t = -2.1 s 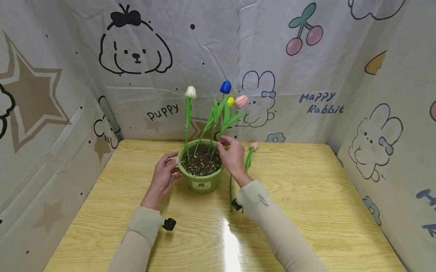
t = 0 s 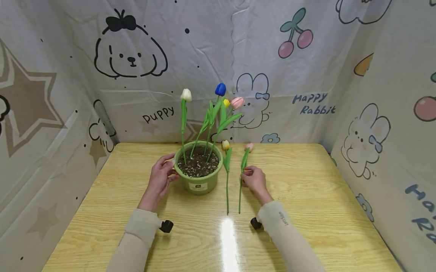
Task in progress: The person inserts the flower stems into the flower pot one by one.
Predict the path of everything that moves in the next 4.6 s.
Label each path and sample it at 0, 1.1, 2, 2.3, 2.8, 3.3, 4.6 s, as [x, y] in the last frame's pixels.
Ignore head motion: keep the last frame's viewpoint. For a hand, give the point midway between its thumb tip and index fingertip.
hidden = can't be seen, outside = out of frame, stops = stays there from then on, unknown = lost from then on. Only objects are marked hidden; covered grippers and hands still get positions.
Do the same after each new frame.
pink tulip: [242, 173] [240, 174] [240, 174] [242, 172] [243, 168] [246, 160] [247, 131]
right hand: [241, 171] [237, 174] [238, 173] [239, 172] [242, 167] [242, 159] [239, 136]

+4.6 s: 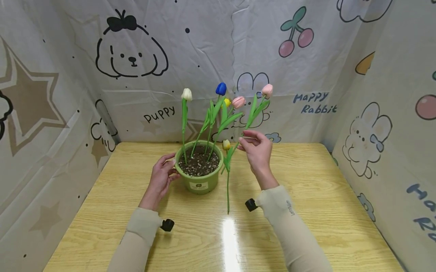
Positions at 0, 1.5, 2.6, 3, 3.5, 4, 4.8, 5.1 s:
pink tulip: [245, 130] [219, 123] [211, 125] [212, 126] [209, 127] stops
right hand: [240, 136] [213, 132] [206, 138] stops

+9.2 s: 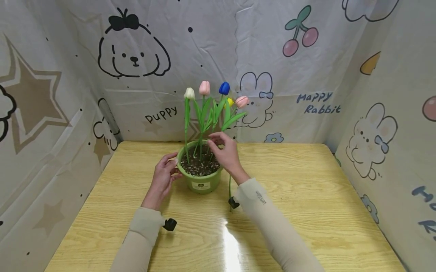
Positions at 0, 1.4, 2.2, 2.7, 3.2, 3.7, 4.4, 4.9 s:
cream and yellow tulip: [230, 181] [230, 181] [230, 174] [230, 174] [231, 174] [236, 169] [240, 157] [243, 146]
right hand: [208, 138] [233, 167] [228, 172] [229, 173] [230, 173] [234, 169] [237, 158] [240, 149]

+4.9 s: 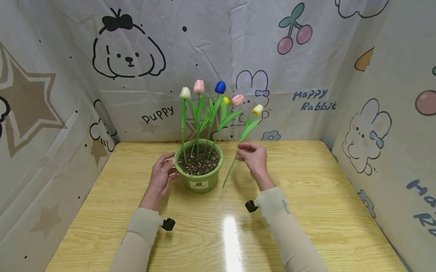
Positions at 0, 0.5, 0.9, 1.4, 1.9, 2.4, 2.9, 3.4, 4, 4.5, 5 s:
cream and yellow tulip: [239, 144] [243, 132] [239, 126] [231, 124] [226, 124] [223, 125] [223, 127] [221, 127] [218, 127] [216, 128] [215, 128]
right hand: [237, 148] [240, 135] [235, 129] [226, 132] [221, 134] [218, 136] [217, 136] [214, 137] [211, 140] stops

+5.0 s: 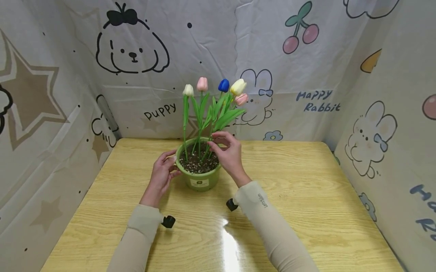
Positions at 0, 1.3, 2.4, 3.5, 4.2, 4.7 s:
cream and yellow tulip: [217, 126] [214, 127] [211, 128] [209, 132] stops
right hand: [210, 139] [207, 143] [204, 147] stops

